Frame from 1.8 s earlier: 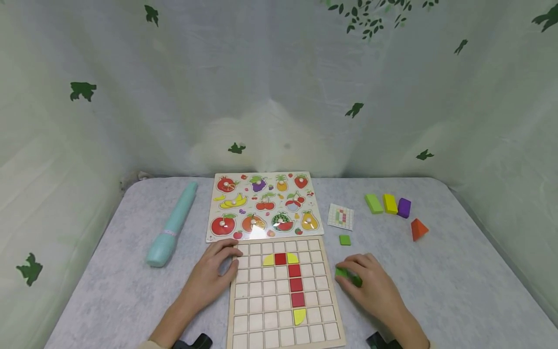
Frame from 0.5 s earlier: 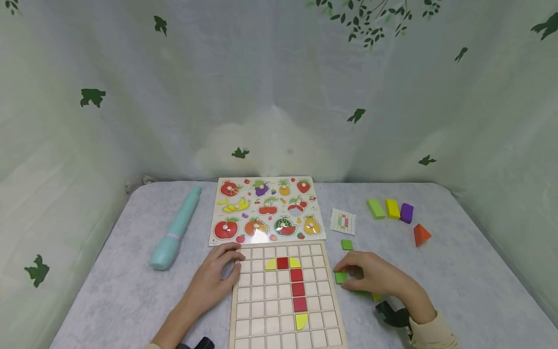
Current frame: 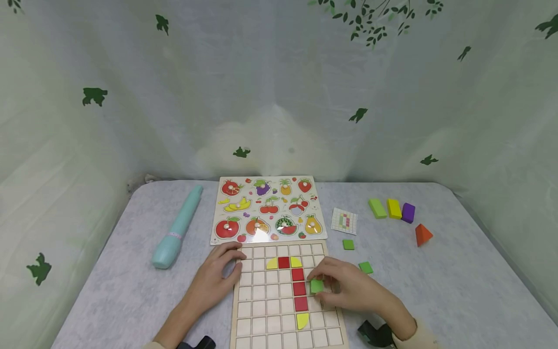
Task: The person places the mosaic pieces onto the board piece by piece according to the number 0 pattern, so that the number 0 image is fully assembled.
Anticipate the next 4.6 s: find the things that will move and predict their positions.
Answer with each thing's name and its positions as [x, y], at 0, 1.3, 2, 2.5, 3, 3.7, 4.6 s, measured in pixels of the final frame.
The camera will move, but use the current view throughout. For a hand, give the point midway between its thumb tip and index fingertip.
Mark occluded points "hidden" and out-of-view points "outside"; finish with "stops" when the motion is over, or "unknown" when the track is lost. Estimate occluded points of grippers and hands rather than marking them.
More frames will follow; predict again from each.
green square mosaic tile: [316, 286] [289, 322] stops
yellow quarter-circle mosaic tile: [378, 295] [378, 295] [378, 295] [378, 295] [377, 293] [374, 262] [367, 264]
right hand: [303, 287] [277, 324] [328, 271] [351, 265] [362, 274] [362, 264] [356, 267]

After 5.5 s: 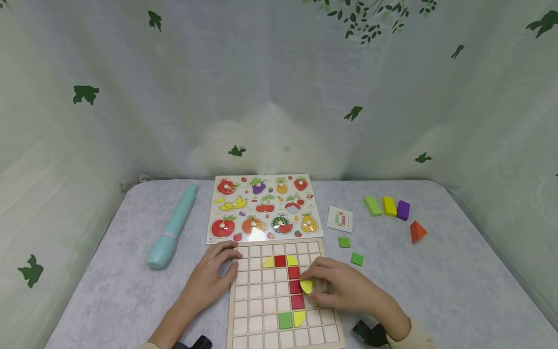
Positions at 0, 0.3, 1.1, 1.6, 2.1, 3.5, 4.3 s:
yellow quarter-circle mosaic tile: [306, 286] [288, 297] [272, 321] stops
green square mosaic tile: [358, 284] [358, 284] [358, 284] [358, 284] [358, 284] [350, 279] [323, 280]
right hand: [296, 289] [278, 300] [260, 324] [260, 323] [286, 292] [339, 282] [312, 281]

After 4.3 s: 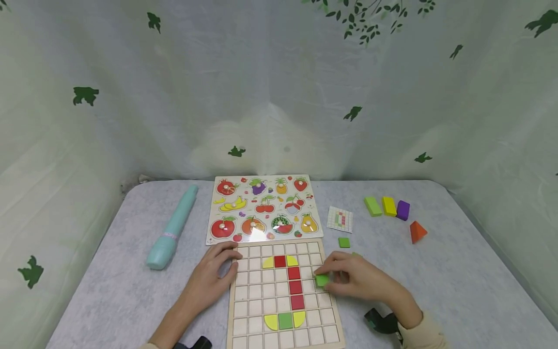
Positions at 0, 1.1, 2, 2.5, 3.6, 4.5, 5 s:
green square mosaic tile: [323, 280] [273, 303] stops
green square mosaic tile: [344, 242] [344, 242] [344, 242] [344, 242] [344, 242] [320, 252] [296, 265]
right hand: [311, 281] [263, 303] [261, 305] [283, 281] [333, 243] [309, 254] [287, 267]

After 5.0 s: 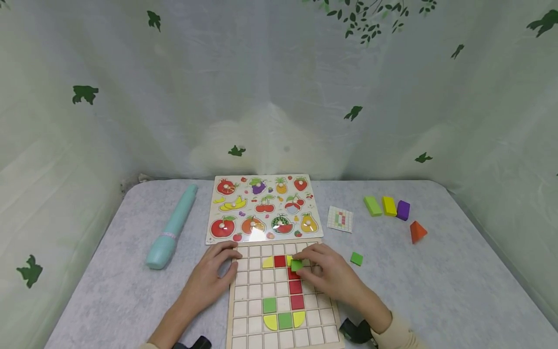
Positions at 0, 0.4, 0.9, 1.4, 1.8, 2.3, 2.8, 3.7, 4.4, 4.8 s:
green square mosaic tile: [296, 265] [287, 275] [271, 285] [269, 291] stops
green square mosaic tile: [357, 259] [357, 259] [357, 259] [357, 259] [357, 259] [357, 259] [357, 259] [350, 258] [329, 257] [297, 260]
right hand: [287, 267] [277, 277] [261, 288] [258, 292] [272, 280] [308, 257] [339, 255] [341, 258] [319, 258] [287, 261]

